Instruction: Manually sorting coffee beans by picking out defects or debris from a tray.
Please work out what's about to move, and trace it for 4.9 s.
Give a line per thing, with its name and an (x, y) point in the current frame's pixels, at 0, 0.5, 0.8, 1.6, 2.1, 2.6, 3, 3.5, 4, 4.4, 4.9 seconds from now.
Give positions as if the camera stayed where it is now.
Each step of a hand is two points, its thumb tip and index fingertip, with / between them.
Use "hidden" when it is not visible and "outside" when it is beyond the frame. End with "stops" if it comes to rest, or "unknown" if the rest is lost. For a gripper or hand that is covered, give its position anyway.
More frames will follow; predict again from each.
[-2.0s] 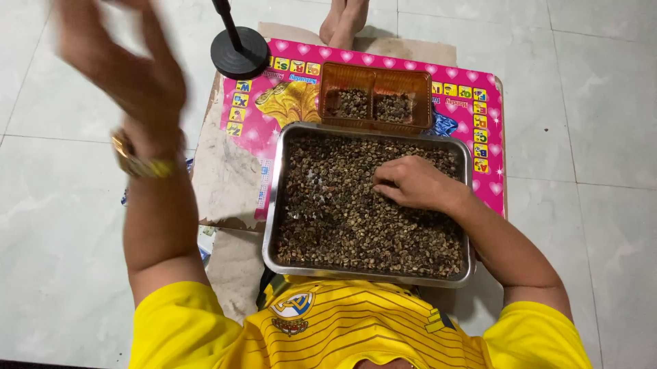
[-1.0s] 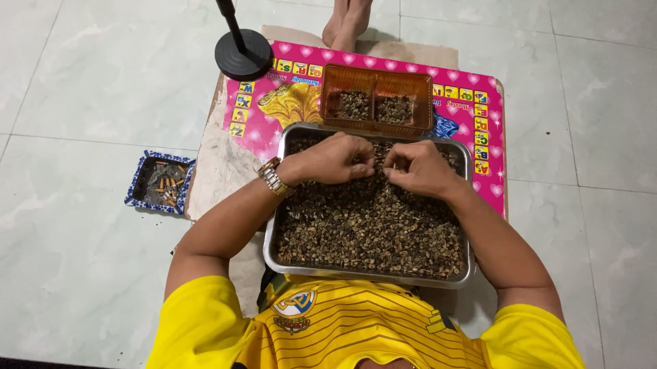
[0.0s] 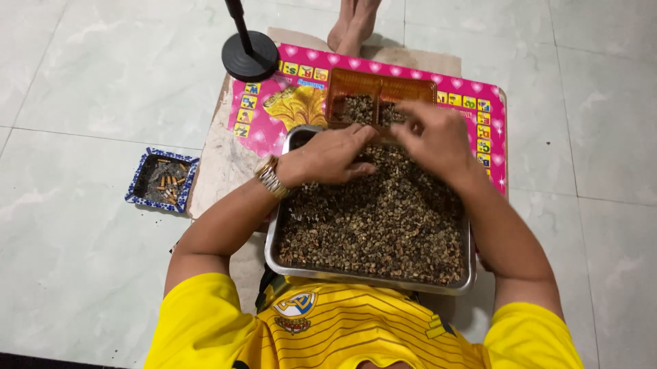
left hand: (374, 170)/(368, 143) (357, 193)/(349, 186) (359, 187)/(351, 192) (360, 179)/(357, 177) (369, 160)/(360, 174) (360, 182)/(357, 180) (362, 187)/(361, 179) (366, 181)/(363, 178) (382, 165)/(370, 166) (372, 165)/(370, 167) (373, 163)/(370, 168)
right hand: (396, 123)/(396, 110) (385, 190)/(379, 179) (383, 182)/(383, 180) (380, 188)/(377, 185) (380, 183)/(385, 190) (374, 199)/(372, 189) (376, 188)/(377, 186) (374, 163)/(393, 175) (375, 151)/(388, 171) (386, 157)/(365, 152) (382, 164)/(383, 165)

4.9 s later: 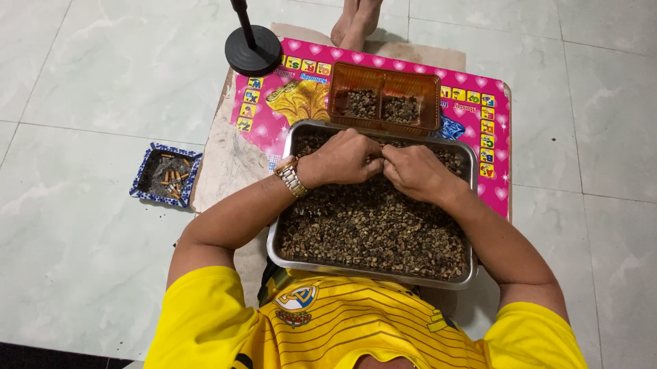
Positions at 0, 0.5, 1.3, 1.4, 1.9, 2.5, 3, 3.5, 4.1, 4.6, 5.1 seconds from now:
left hand: (378, 160)/(374, 165) (380, 155)/(369, 166) (374, 153)/(380, 162) (373, 157)/(377, 163) (380, 71)/(382, 72) (374, 98)/(366, 105) (351, 163)/(355, 146) (350, 193)/(359, 190) (375, 156)/(380, 156) (368, 164)/(366, 160) (373, 153)/(368, 155)
right hand: (386, 161)/(387, 162) (385, 154)/(389, 162) (383, 157)/(393, 166) (386, 154)/(397, 164) (399, 157)/(401, 164) (414, 126)/(415, 133) (403, 177)/(401, 151) (389, 196)/(382, 182) (388, 165)/(387, 164) (392, 153)/(384, 155) (398, 149)/(390, 148)

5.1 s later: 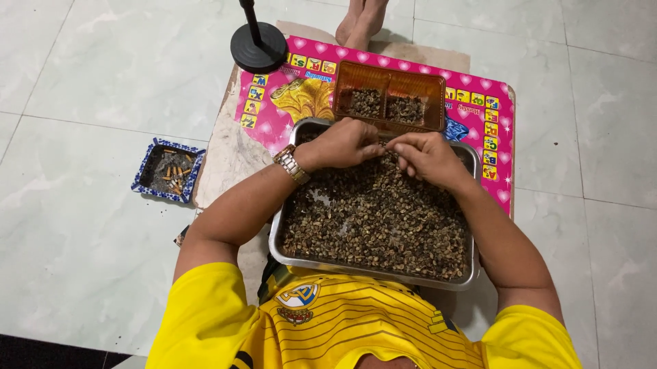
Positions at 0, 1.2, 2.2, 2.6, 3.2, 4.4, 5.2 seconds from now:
left hand: (376, 152)/(371, 154) (381, 150)/(367, 161) (373, 168)/(366, 167) (369, 163)/(374, 165) (370, 171)/(357, 173) (378, 174)/(371, 175) (360, 146)/(359, 136)
right hand: (402, 147)/(393, 147) (400, 147)/(399, 154) (395, 147)/(408, 169) (382, 183)/(383, 178) (393, 158)/(397, 168) (390, 158)/(404, 174) (418, 151)/(417, 138)

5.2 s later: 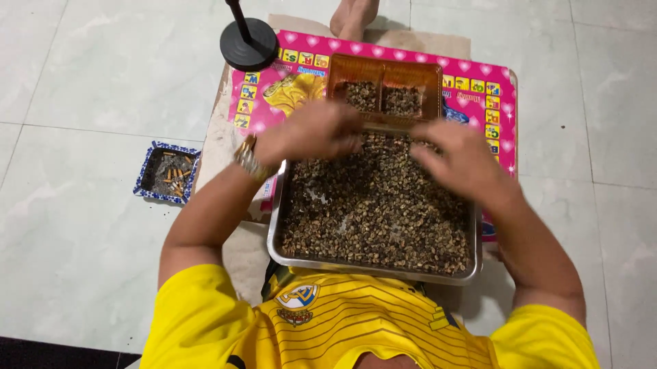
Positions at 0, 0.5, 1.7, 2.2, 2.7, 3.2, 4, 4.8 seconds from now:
left hand: (356, 145)/(354, 135) (347, 207)/(369, 174) (366, 158)/(365, 155) (367, 155)/(369, 153) (374, 158)/(364, 156) (366, 160)/(363, 158) (379, 161)/(375, 163) (376, 71)/(381, 68)
right hand: (414, 149)/(413, 135) (398, 220)/(396, 189) (384, 171)/(387, 159) (386, 160)/(390, 162) (386, 164)/(385, 161) (387, 168)/(389, 168) (381, 152)/(385, 169) (384, 163)/(385, 150)

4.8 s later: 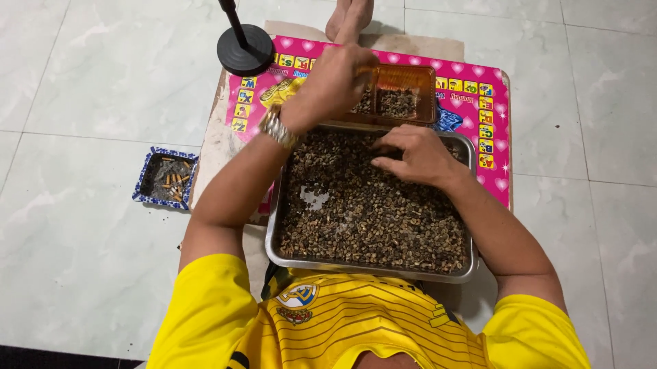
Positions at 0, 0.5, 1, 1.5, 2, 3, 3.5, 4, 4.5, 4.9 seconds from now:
left hand: (367, 71)/(373, 68) (365, 167)/(362, 165) (364, 154)/(365, 154) (358, 100)/(365, 85) (362, 170)/(361, 166) (373, 130)/(374, 139) (382, 116)/(388, 119) (372, 91)/(380, 87) (342, 114)/(347, 117) (337, 113)/(343, 114)
right hand: (378, 162)/(379, 149) (379, 164)/(378, 161) (379, 157)/(381, 160) (380, 163)/(381, 162) (383, 170)/(382, 168) (381, 167)/(381, 162) stops

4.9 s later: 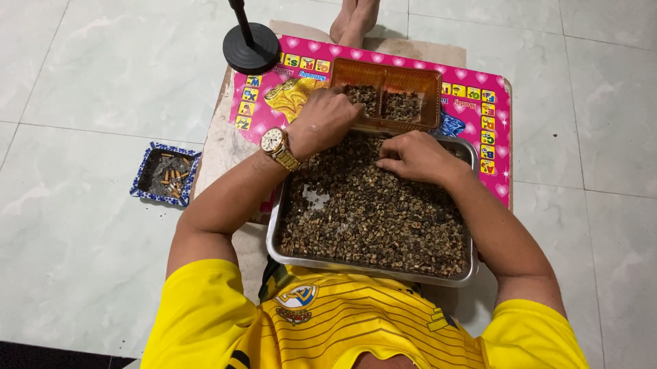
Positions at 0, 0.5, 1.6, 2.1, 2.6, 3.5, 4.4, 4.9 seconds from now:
left hand: (341, 113)/(347, 115) (345, 119)/(347, 112) (371, 119)/(363, 109) (367, 158)/(366, 155) (370, 119)/(379, 85) (371, 131)/(369, 117) (364, 157)/(364, 161) (369, 166)/(370, 165)
right hand: (383, 165)/(388, 163) (382, 164)/(387, 159) (382, 168)/(389, 148) (385, 163)/(386, 162) (400, 126)/(409, 105) (405, 134)/(416, 115) (382, 158)/(379, 160) (386, 163)/(381, 163)

